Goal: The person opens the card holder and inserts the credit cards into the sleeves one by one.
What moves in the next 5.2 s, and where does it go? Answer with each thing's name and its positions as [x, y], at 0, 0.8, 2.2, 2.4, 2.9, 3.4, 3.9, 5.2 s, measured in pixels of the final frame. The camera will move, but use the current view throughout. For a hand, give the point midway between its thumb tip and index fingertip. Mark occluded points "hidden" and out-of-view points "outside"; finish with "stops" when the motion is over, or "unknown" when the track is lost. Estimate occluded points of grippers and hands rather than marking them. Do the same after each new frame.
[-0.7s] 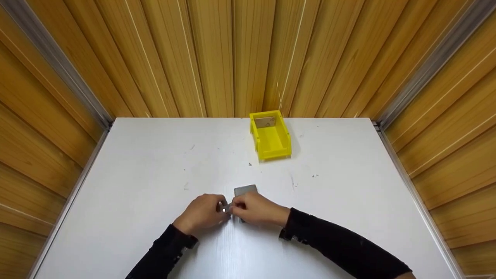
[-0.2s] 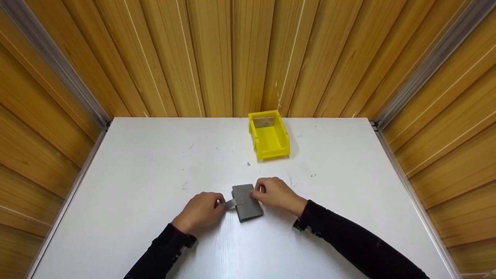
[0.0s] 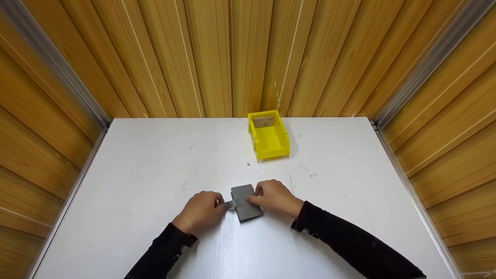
gray card holder with snap strap: [246, 203] [247, 201] [261, 194] [258, 197] [257, 198] [259, 199] [259, 200] [254, 199]
left hand: [228, 210] [227, 205] [234, 201] [234, 202] [236, 203] [242, 206] [247, 208] [246, 197]
right hand: [257, 202] [257, 196] [258, 200] [255, 205] [260, 207] [277, 196] [280, 199] [271, 212]

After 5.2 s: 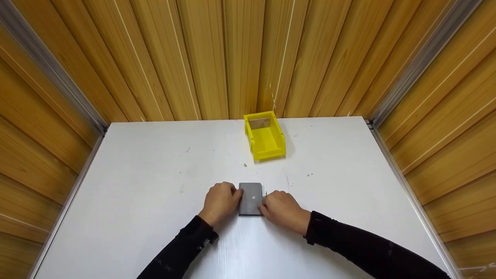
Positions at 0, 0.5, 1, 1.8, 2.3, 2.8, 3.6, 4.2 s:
left hand: [243, 197] [245, 212] stops
right hand: [269, 212] [274, 203] [273, 202] [260, 202] stops

